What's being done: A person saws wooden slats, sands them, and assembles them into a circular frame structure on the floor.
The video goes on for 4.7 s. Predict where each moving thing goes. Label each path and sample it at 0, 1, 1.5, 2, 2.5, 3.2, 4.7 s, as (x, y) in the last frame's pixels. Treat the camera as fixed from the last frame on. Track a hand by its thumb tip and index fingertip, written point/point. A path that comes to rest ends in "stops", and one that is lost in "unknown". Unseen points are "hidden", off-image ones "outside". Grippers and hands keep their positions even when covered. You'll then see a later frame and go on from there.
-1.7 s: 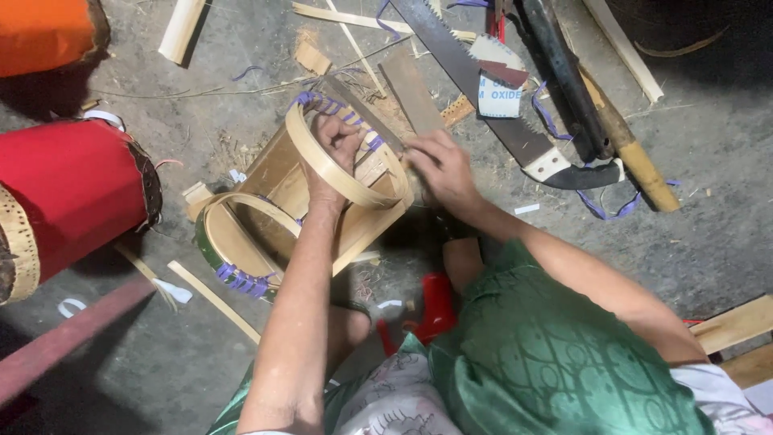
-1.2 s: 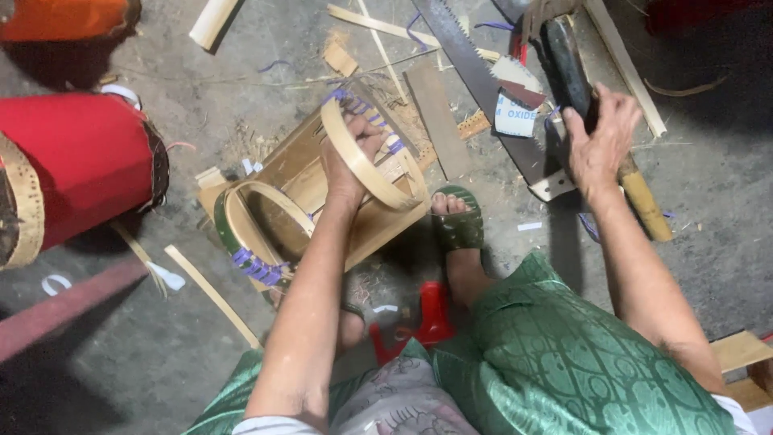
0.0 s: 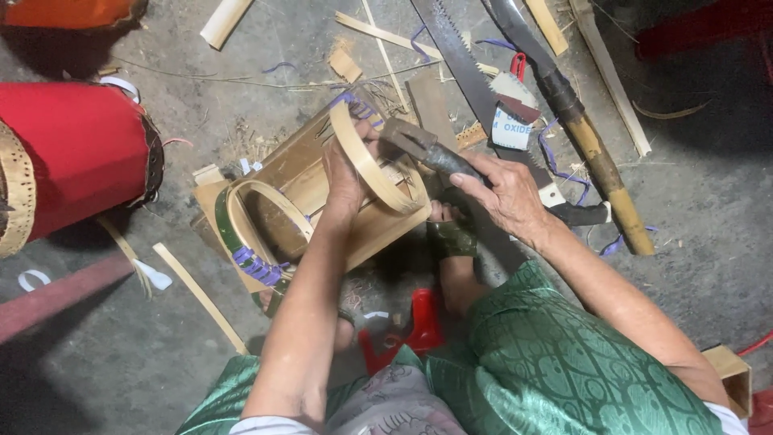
round frame of bamboo hoops and wooden slats: (326, 203) (325, 200) (324, 199) (326, 196) (356, 185) (382, 171) (374, 169)
left hand: (383, 136)/(383, 138) (385, 136)/(384, 139) (386, 140)/(386, 141) (388, 141)/(388, 141) (383, 128)/(384, 133) (394, 131)/(400, 134) (392, 128)/(394, 130)
right hand: (454, 178)/(456, 160) (450, 176)/(452, 160) (447, 176)/(449, 156) (448, 177)/(449, 161) (476, 173)/(476, 162) (471, 172)/(469, 156) (462, 168)/(464, 158)

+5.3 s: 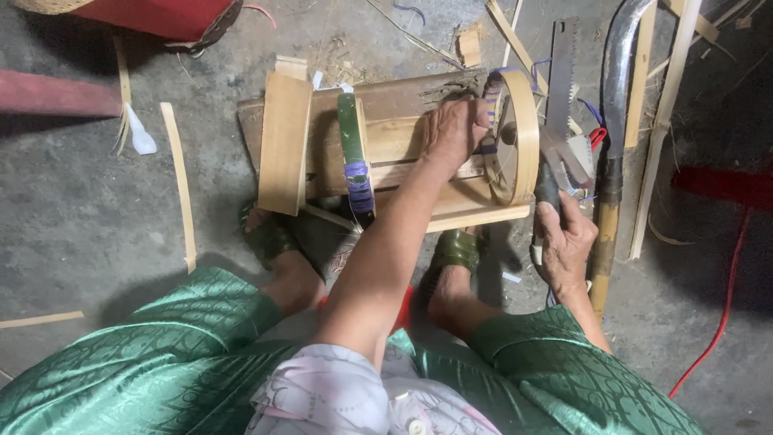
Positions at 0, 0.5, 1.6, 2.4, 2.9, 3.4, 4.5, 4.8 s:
claw hammer with dark handle: (547, 193) (540, 195) (539, 194) (609, 185) (593, 202) stops
round frame of bamboo hoops and wooden slats: (435, 155) (433, 155) (432, 155) (419, 153) (402, 155) (406, 181) (404, 151) (410, 150)
left hand: (480, 129)/(483, 127) (472, 127)/(469, 125) (470, 126)/(470, 128) (460, 131)/(458, 109) (455, 130)/(456, 112) (456, 138)/(473, 115) (453, 122)/(455, 107) (465, 132)/(466, 111)
right hand: (545, 202)/(546, 193) (535, 198)/(537, 189) (533, 192)/(535, 181) (605, 183)/(619, 180) (573, 180)/(601, 172) (483, 170)/(491, 147) (488, 151)/(497, 128) (483, 150)/(486, 134)

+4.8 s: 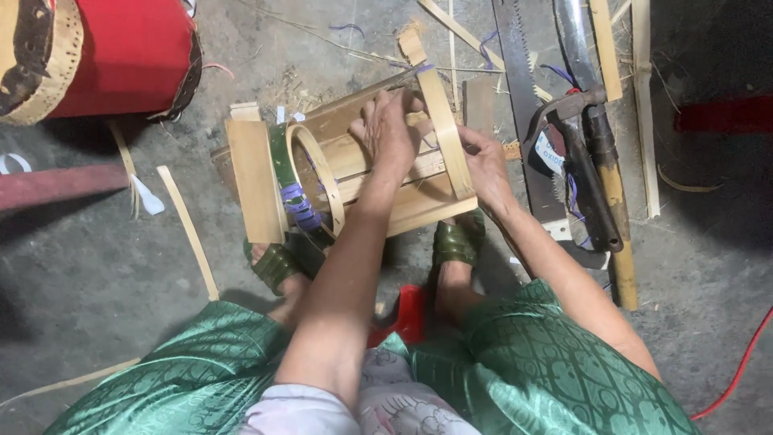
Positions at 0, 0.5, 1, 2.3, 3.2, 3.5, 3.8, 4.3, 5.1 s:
claw hammer with dark handle: (586, 167) (586, 167) (586, 167) (584, 164) (497, 168) (496, 180) (495, 176) (583, 159) (582, 174)
round frame of bamboo hoops and wooden slats: (374, 160) (372, 167) (384, 168) (370, 173) (398, 164) (399, 169) (392, 166) (383, 181) (379, 242)
left hand: (424, 130)/(418, 110) (407, 139)/(407, 115) (406, 140)/(407, 116) (424, 120)/(413, 111) (421, 105)/(400, 86) (434, 116)/(407, 96) (378, 101)/(401, 86) (402, 130)/(403, 99) (412, 179)/(422, 162)
right hand: (445, 143)/(445, 127) (425, 163)/(432, 140) (429, 172)/(436, 131) (572, 165)/(593, 155) (487, 177)/(499, 184) (479, 185)/(483, 177) (477, 182)/(478, 158) (575, 156)/(588, 150) (433, 181)/(432, 160)

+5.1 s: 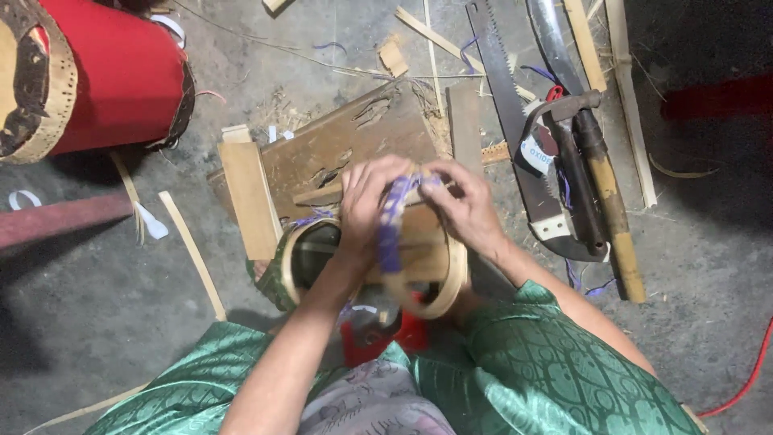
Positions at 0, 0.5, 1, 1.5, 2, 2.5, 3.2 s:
claw hammer with dark handle: (575, 169) (575, 169) (575, 169) (575, 169) (575, 169) (573, 163) (503, 164)
round frame of bamboo hoops and wooden slats: (372, 248) (365, 274) (360, 206) (375, 169) (378, 163) (379, 165) (387, 163)
left hand: (399, 184)/(407, 167) (380, 248)/(386, 223) (391, 110)/(406, 120) (389, 141)/(398, 119) (383, 137)/(390, 118) (390, 135)/(390, 123) (390, 125)/(391, 118)
right hand: (422, 184)/(419, 164) (404, 237)/(401, 218) (430, 143)/(422, 129) (433, 147)/(437, 134) (491, 137)/(500, 110) (562, 158)/(584, 151) (497, 169)/(501, 150)

